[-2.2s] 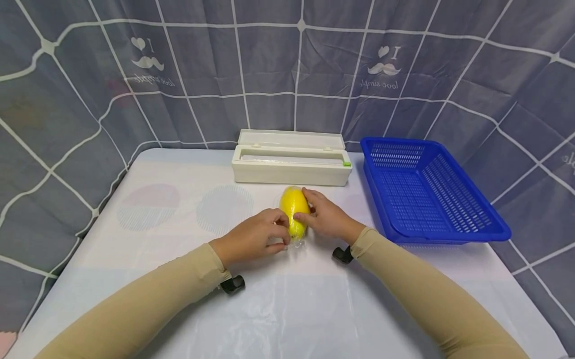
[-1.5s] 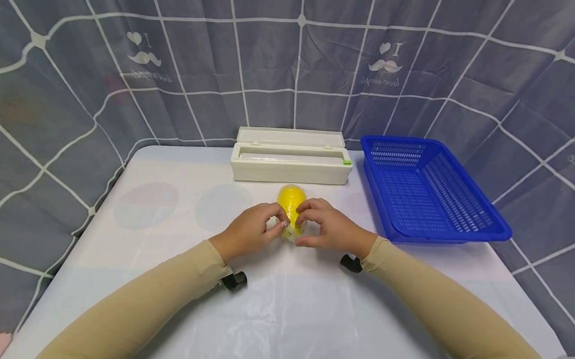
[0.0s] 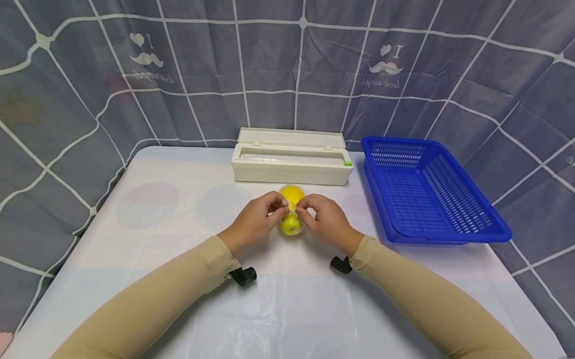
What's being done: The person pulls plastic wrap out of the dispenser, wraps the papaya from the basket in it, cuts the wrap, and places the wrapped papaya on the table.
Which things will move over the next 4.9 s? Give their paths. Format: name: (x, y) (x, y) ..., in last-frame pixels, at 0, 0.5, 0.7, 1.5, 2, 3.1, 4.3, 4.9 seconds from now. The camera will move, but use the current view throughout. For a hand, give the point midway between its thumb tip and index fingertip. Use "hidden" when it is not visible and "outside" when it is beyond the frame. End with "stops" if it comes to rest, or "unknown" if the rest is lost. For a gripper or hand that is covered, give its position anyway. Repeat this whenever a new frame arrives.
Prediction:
left hand: (285, 211) (282, 206) (281, 204) (288, 201) (289, 199) (282, 194) stops
right hand: (295, 212) (297, 208) (296, 207) (296, 201) (290, 205) (287, 200) stops

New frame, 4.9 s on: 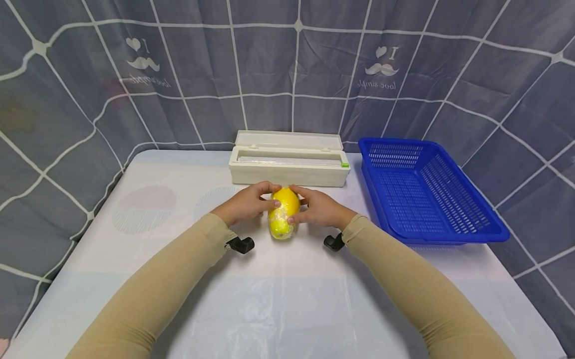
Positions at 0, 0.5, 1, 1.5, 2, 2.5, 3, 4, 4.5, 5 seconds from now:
left hand: (279, 199) (279, 199) (279, 197) (280, 204) (279, 208) (280, 207) (281, 207) (281, 210) (281, 205) (281, 204)

